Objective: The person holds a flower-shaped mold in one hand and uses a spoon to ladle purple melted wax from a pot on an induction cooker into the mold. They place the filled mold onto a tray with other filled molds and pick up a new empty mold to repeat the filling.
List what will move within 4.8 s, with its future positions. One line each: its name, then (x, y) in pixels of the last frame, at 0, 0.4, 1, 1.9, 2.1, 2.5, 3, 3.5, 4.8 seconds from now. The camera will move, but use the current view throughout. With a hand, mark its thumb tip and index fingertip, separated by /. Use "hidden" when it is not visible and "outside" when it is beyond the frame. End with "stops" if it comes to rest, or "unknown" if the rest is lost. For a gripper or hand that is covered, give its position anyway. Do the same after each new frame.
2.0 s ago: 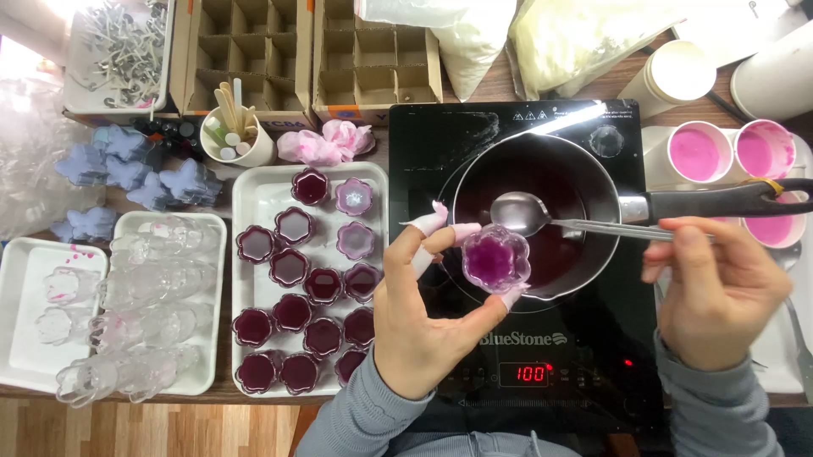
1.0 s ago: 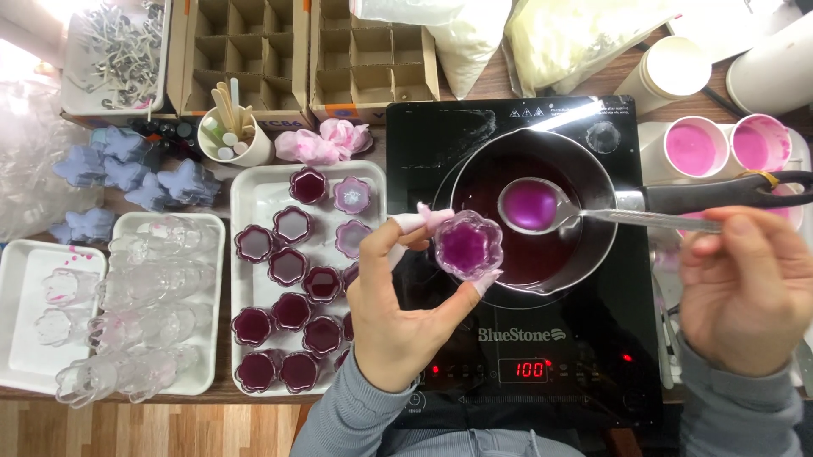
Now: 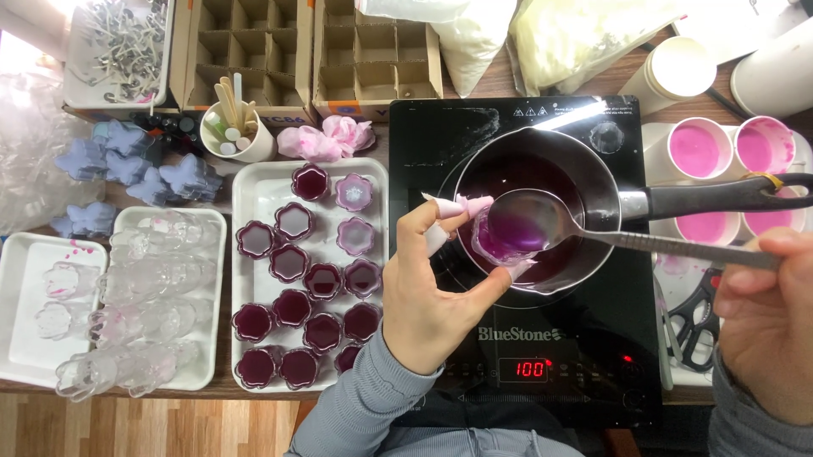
clear flower-shaped mold with purple wax: (500, 239) (498, 242) (481, 242) (465, 247) (467, 246) (481, 246) (497, 244) (498, 244) (457, 244)
long metal spoon: (642, 242) (629, 272) (644, 211) (578, 233) (591, 225) (663, 204) (639, 229) (632, 282) (570, 232)
left hand: (515, 265)/(452, 203) (512, 268)/(453, 223) (494, 271)/(433, 237) (477, 275)/(408, 250) (480, 276)/(411, 249) (491, 276)/(426, 244) (508, 273)/(450, 232) (505, 271)/(446, 232) (473, 273)/(396, 245)
right hand: (803, 279)/(764, 275) (757, 336)/(743, 322) (774, 255)/(747, 247) (664, 227)/(646, 227) (694, 229)/(679, 233) (799, 230)/(773, 235) (787, 239)/(755, 246) (757, 346)/(769, 329) (663, 226)/(644, 227)

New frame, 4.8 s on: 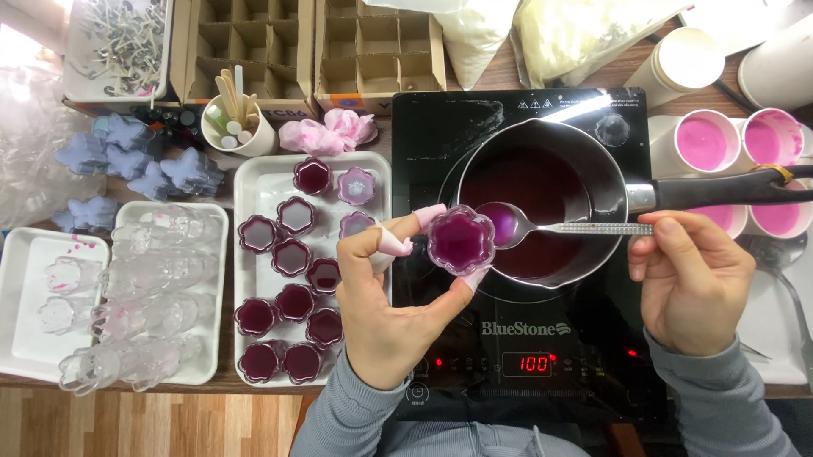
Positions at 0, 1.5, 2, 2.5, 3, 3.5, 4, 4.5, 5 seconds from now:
clear flower-shaped mold with purple wax: (461, 241) (505, 237) (506, 238) (500, 238) (498, 241) (495, 241) (498, 236) (513, 234) (510, 235)
long metal spoon: (575, 228) (643, 241) (656, 253) (629, 239) (597, 223) (588, 225) (666, 190) (666, 202) (660, 243)
left hand: (478, 271)/(399, 243) (516, 262)/(455, 222) (517, 263)/(453, 229) (507, 267)/(442, 231) (505, 274)/(438, 236) (502, 273)/(435, 236) (507, 266)/(442, 231) (525, 261)/(467, 224) (523, 261)/(463, 224)
right hand: (670, 222)/(650, 223) outside/(776, 270) (767, 323)/(760, 306) unknown

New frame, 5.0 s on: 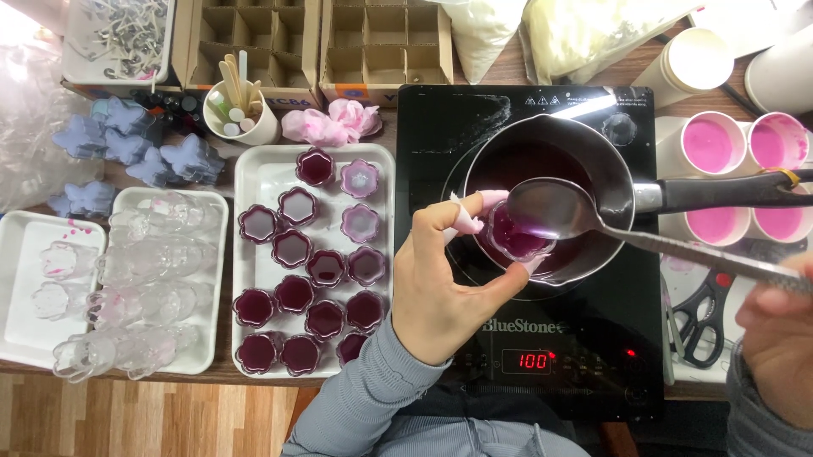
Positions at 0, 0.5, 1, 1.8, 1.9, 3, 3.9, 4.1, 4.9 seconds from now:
long metal spoon: (661, 245) (658, 265) (654, 196) (585, 225) (587, 222) (687, 191) (658, 250) (655, 277) hidden
left hand: (527, 259)/(468, 221) (522, 261)/(465, 222) (517, 265)/(454, 227) (513, 271)/(448, 232) (511, 272)/(449, 232) (514, 266)/(457, 228) (526, 265)/(464, 224) (526, 268)/(462, 228) (521, 270)/(457, 229)
right hand: (796, 315)/(780, 304) (758, 332)/(766, 324) (786, 223)/(756, 220) (674, 213)/(653, 214) (679, 213)/(658, 214) outside/(793, 247) (778, 302)/(756, 294) (770, 338)/(763, 337) unknown

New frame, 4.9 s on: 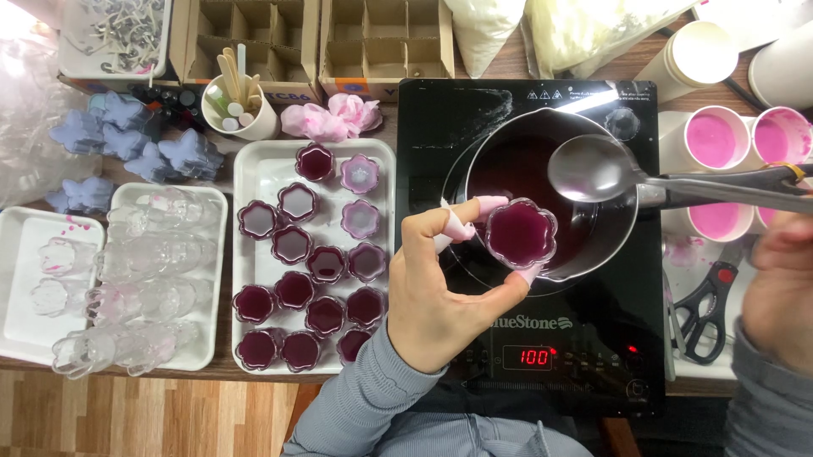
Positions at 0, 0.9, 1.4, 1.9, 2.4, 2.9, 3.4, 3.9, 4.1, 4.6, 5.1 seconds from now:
clear flower-shaped mold with purple wax: (520, 235) (514, 232) (513, 228) (519, 232) (520, 231) (515, 238) (511, 241) (501, 243) (494, 245) (475, 249) (475, 250)
long metal spoon: hidden (610, 212) (691, 183) (665, 219) (648, 285) (666, 242) (689, 186) (618, 194) (612, 193) (587, 194) (579, 191)
left hand: (524, 267)/(459, 225) (521, 264)/(454, 223) (519, 262)/(455, 223) (529, 260)/(464, 223) (525, 260)/(464, 223) (518, 271)/(452, 229) (518, 275)/(447, 233) (509, 275)/(436, 237) (502, 278)/(431, 240) (486, 281)/(412, 248) (487, 282)/(412, 248)

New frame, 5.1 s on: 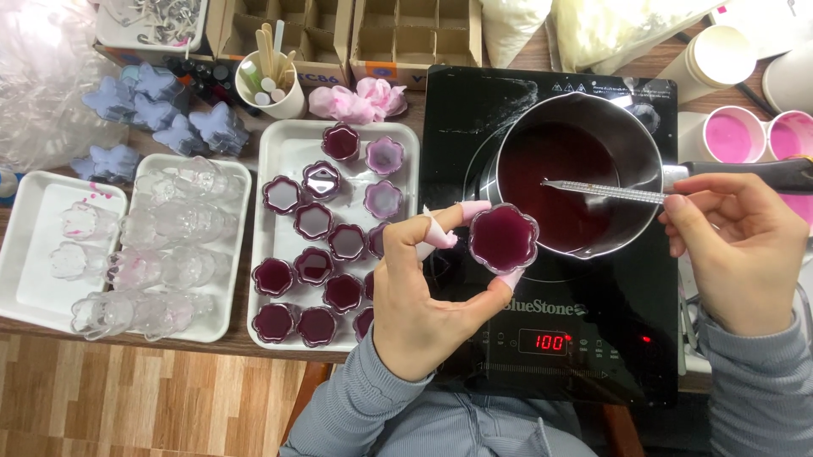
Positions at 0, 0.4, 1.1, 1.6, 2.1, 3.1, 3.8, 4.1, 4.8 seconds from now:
clear flower-shaped mold with purple wax: (502, 239) (498, 240) (417, 257) (338, 259) (279, 248) (235, 177) (245, 155) (252, 150) (262, 150)
left hand: (510, 271)/(441, 233) (504, 273)/(436, 232) (454, 279)/(375, 254) (397, 275)/(312, 258) (352, 272)/(262, 241) (295, 206)/(229, 180) (304, 189)/(240, 155) (300, 189)/(247, 150) (282, 197)/(251, 148)
right hand: (675, 198)/(678, 190) (720, 204)/(738, 190) (439, 295)/(436, 184) (360, 289)/(332, 181) (315, 281)/(260, 173) (270, 204)/(196, 112) (278, 176)/(214, 91) (289, 170)/(230, 92) (295, 173)/(249, 99)

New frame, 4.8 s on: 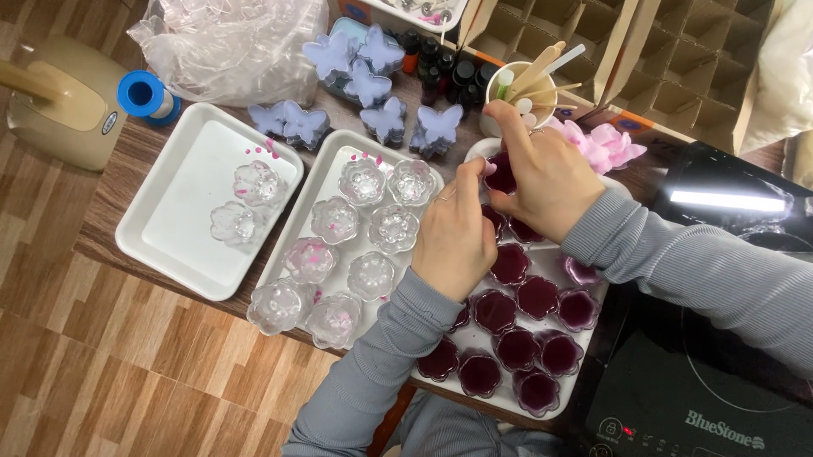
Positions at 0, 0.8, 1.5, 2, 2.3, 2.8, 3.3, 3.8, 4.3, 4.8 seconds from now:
clear flower-shaped mold with purple wax: (503, 171) (506, 171) (518, 161) stops
lilac-rimmed flower-shaped mold: (624, 220) (624, 220) (624, 220) (624, 220) (624, 220) (624, 220) (624, 220) (615, 191) (629, 186) (615, 188)
left hand: (478, 218)/(479, 161) (474, 215)/(481, 161) (507, 217)/(504, 194) (494, 277)/(495, 257) (485, 316)/(477, 286) (478, 310)/(478, 284) (478, 277)/(485, 251) (502, 273)/(510, 243) (541, 264)/(553, 241) (558, 243)/(581, 229)
right hand: (493, 195)/(494, 107) (494, 199)/(497, 118) (525, 210)/(533, 186) (559, 301)/(562, 258) (609, 352)/(619, 304) (586, 317)/(597, 287) (633, 211)/(641, 189) (591, 195)/(642, 164) (617, 198)/(646, 166) (615, 251)/(605, 214)

